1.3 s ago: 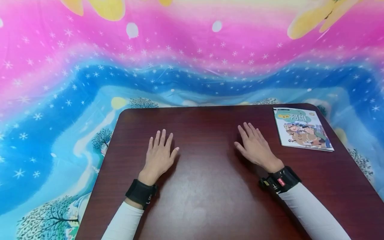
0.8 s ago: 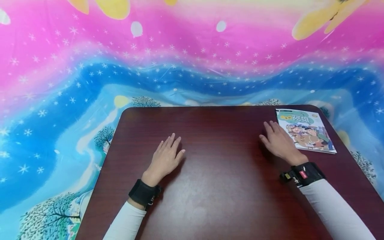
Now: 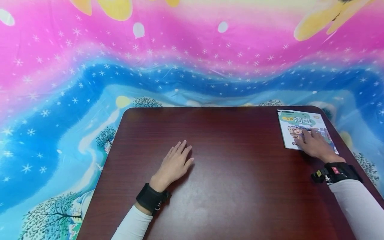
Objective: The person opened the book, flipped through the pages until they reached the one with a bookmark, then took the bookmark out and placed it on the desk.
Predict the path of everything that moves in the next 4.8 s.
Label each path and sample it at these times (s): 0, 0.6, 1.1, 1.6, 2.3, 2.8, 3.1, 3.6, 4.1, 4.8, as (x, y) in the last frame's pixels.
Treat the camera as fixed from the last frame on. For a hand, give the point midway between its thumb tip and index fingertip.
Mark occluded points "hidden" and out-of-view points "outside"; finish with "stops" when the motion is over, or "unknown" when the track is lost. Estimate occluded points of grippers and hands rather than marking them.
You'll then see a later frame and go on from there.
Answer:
illustrated children's book: (307, 131) (292, 134) (272, 140) (250, 145) (227, 152) (222, 152) stops
right hand: (304, 134) (288, 139) (267, 145) (247, 152) (224, 159) (218, 160) (220, 160) (231, 167) (237, 169) (238, 162)

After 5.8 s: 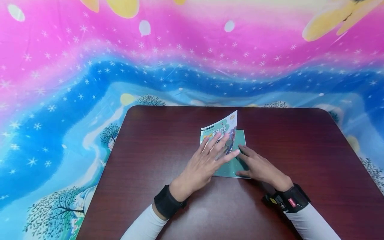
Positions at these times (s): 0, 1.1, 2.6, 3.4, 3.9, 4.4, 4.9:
illustrated children's book: (223, 151) (216, 151) (202, 151) stops
left hand: (227, 157) (198, 153) (207, 168) (211, 167) (217, 167) (215, 163) (212, 151)
right hand: (238, 164) (237, 164) (237, 164) (237, 164) (238, 155) (240, 151) (243, 150)

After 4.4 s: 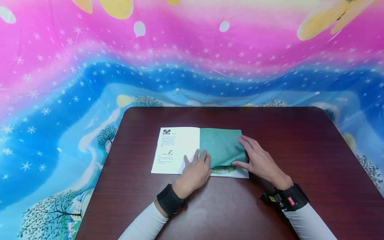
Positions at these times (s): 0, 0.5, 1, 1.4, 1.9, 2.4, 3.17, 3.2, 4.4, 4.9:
left hand: (213, 164) (209, 151) (206, 144) (208, 151) (203, 157) (204, 159) (212, 166) (212, 166) (211, 160) (206, 147)
right hand: (238, 151) (241, 150) (234, 160) (234, 163) (234, 164) (235, 164) (235, 164) (235, 164) (239, 150) (237, 156)

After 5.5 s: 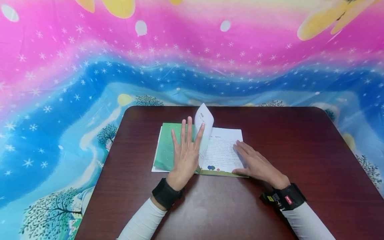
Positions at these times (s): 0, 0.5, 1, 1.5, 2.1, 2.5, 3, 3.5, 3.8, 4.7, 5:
left hand: (200, 139) (202, 146) (204, 154) (206, 158) unknown

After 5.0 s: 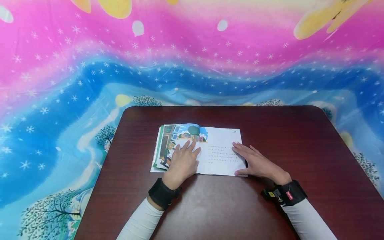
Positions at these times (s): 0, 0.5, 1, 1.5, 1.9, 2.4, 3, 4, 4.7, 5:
left hand: (201, 155) (207, 161) (211, 162) (210, 159) (209, 152) (200, 141) (200, 159) (198, 158) stops
right hand: (236, 161) (235, 160) (235, 158) (237, 154) (237, 157) (237, 158) (236, 158) (225, 148) (215, 145) (215, 141)

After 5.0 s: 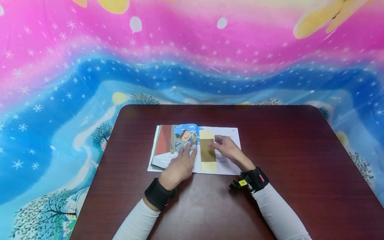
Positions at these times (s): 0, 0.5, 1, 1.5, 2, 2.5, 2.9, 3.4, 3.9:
brown and cream bookmark: (208, 151) (204, 149) (204, 149) (204, 149) (205, 149) (209, 147) (229, 142) (255, 145) (258, 149)
right hand: (213, 140) (213, 136) (211, 138) (207, 144) (208, 147) (215, 145) (235, 140) (262, 143) (265, 148)

